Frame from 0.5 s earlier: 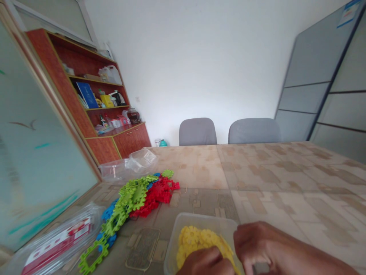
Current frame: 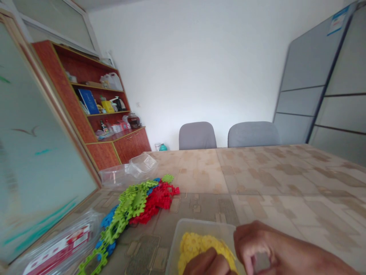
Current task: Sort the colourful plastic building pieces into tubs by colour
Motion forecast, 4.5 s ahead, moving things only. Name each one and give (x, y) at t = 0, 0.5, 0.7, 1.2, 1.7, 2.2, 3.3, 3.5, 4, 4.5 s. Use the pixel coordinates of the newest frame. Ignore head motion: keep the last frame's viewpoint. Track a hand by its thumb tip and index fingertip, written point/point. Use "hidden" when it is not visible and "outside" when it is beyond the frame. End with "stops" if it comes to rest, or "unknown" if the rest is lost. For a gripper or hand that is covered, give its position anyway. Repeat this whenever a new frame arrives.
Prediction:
clear plastic tub: (206, 249) (199, 239) (204, 242) (221, 252) (221, 248) (222, 244) (224, 249) (223, 246) (216, 251) (217, 252)
clear plastic lid: (206, 243) (199, 221) (205, 238) (221, 247) (221, 244) (222, 240) (224, 244) (223, 240) (219, 250) (219, 251)
bunch of yellow flower-shaped pieces: (203, 248) (198, 239) (205, 248) (223, 257) (224, 253) (226, 249) (224, 254) (225, 251) (210, 255) (215, 254)
right hand: outside (249, 272)/(227, 248) (242, 257)/(232, 243) (226, 220)/(239, 232) (227, 229)/(239, 237) (230, 226)/(238, 235) (237, 227)/(246, 235) (231, 223)/(240, 232) (227, 223)/(235, 234) (228, 224)/(235, 234)

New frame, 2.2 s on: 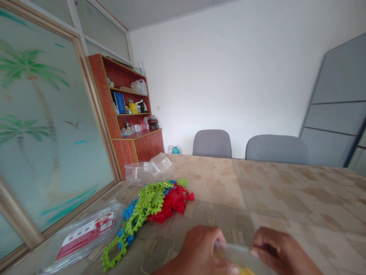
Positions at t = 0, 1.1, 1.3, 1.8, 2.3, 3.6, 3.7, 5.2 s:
clear plastic tub: (240, 264) (243, 270) (242, 267) (233, 271) (235, 272) outside outside (228, 255)
clear plastic lid: (240, 260) (243, 265) (242, 260) (236, 270) (236, 271) (255, 273) (255, 274) (228, 247)
bunch of yellow flower-shaped pieces: (245, 271) outside (244, 274) (226, 273) (232, 274) hidden hidden (226, 252)
left hand: outside/(223, 252) (234, 271)/(227, 249) (239, 271)/(231, 249) outside/(240, 260) outside/(239, 257) outside/(241, 270) outside/(241, 272) outside
right hand: (250, 246)/(259, 259) (259, 249)/(269, 261) (251, 243)/(261, 256) (246, 243)/(255, 256) (247, 243)/(255, 258) (246, 257)/(255, 265) (250, 257)/(256, 265) (251, 231)/(255, 243)

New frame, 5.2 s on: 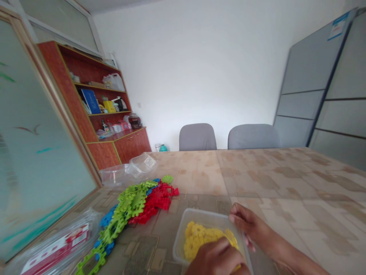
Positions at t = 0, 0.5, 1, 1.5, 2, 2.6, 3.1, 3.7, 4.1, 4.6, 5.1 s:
clear plastic tub: (209, 240) (209, 238) (216, 240) (215, 243) (222, 261) (215, 259) (212, 250) (204, 231) (201, 229) (199, 229) (196, 229)
clear plastic lid: (209, 233) (210, 230) (217, 233) (217, 236) (227, 254) (218, 256) (212, 247) (203, 216) (201, 212) (195, 211) (192, 212)
bunch of yellow flower-shaped pieces: (207, 238) (207, 237) (222, 248) (218, 252) (217, 265) (213, 265) (212, 256) (225, 234) (220, 249) stops
left hand: (252, 270)/(242, 272) outside/(245, 271) (231, 240)/(219, 209) (233, 254)/(216, 223) (232, 260)/(218, 248) (226, 252)/(213, 242) (219, 231)/(217, 219) (237, 254)/(223, 249) (227, 244)/(218, 243) (221, 237)/(216, 237) (221, 237)/(221, 238)
right hand: (228, 214)/(233, 224) (230, 207)/(234, 221) (230, 211)/(235, 223) (230, 214)/(237, 225) (226, 230)/(233, 241) (225, 227)/(233, 233) (227, 221)/(226, 218) (232, 229)/(234, 232) (234, 241)/(230, 240) (232, 236)/(226, 237) (234, 237)/(223, 235)

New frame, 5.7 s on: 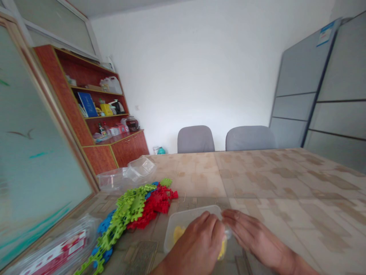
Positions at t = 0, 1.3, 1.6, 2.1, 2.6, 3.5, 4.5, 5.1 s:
clear plastic tub: (197, 232) (217, 242) (215, 236) (216, 238) (222, 239) (228, 237) (234, 239) (227, 229)
clear plastic lid: (192, 216) (227, 243) (215, 235) (217, 237) (221, 240) (225, 233) (215, 193) (142, 170)
bunch of yellow flower-shaped pieces: (221, 247) (231, 253) (223, 241) (225, 243) (232, 245) (228, 239) (232, 243) (226, 235)
left hand: (216, 235)/(221, 240) (243, 272)/(232, 233) (222, 269)/(222, 217) (221, 268)/(229, 218) (224, 262)/(233, 217) (221, 255)/(215, 205) (200, 219)/(215, 197) (123, 193)/(138, 172)
right hand: (234, 231)/(220, 226) (239, 228)/(231, 228) (239, 227)/(234, 228) (241, 221)/(229, 215) (239, 212)/(228, 205) (232, 215)/(226, 216) (238, 216)/(235, 220) (236, 217)/(233, 218)

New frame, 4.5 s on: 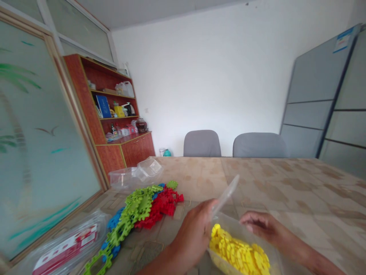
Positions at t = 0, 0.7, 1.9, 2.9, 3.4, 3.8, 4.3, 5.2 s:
clear plastic tub: (241, 249) (233, 239) (213, 249) (118, 183) (129, 188) (132, 187) (149, 188) (213, 183)
clear plastic lid: (224, 199) (154, 171) (35, 269) stops
bunch of yellow flower-shaped pieces: (239, 254) (232, 244) (210, 256) (115, 184) (133, 194) (136, 202) stops
left hand: (206, 225)/(222, 203) (134, 191)/(148, 173) (153, 257)/(165, 235) (108, 190)/(99, 177) (116, 199)/(116, 181) (120, 205)/(124, 182) (137, 211)/(133, 187) (170, 257)/(180, 231)
right hand: (245, 225)/(242, 229) (243, 226)/(240, 228) (229, 235)/(233, 252) (209, 215)/(208, 223) (209, 216)/(208, 226) (208, 218)/(208, 228) (208, 219)/(205, 214) (218, 198)/(215, 194)

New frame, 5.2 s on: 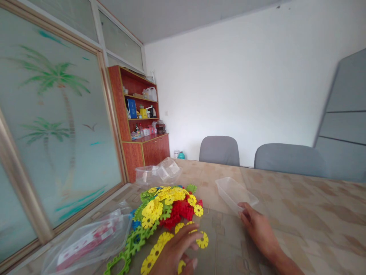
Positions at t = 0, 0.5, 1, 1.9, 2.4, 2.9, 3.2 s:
clear plastic tub: (236, 194) (216, 179) (215, 180) stops
bunch of yellow flower-shaped pieces: (163, 202) (163, 202) (163, 202) (178, 204) (204, 241) (176, 259) (189, 260)
pile of green, red and blue building pieces: (164, 214) (164, 214) (164, 214) (168, 213) (168, 216) (159, 225) (167, 221)
right hand: (241, 211)/(236, 206) (216, 195)/(209, 186) (224, 193)/(216, 186) (189, 203)/(187, 198) (222, 219)/(212, 216) (213, 224)/(206, 222) (213, 224)/(206, 224)

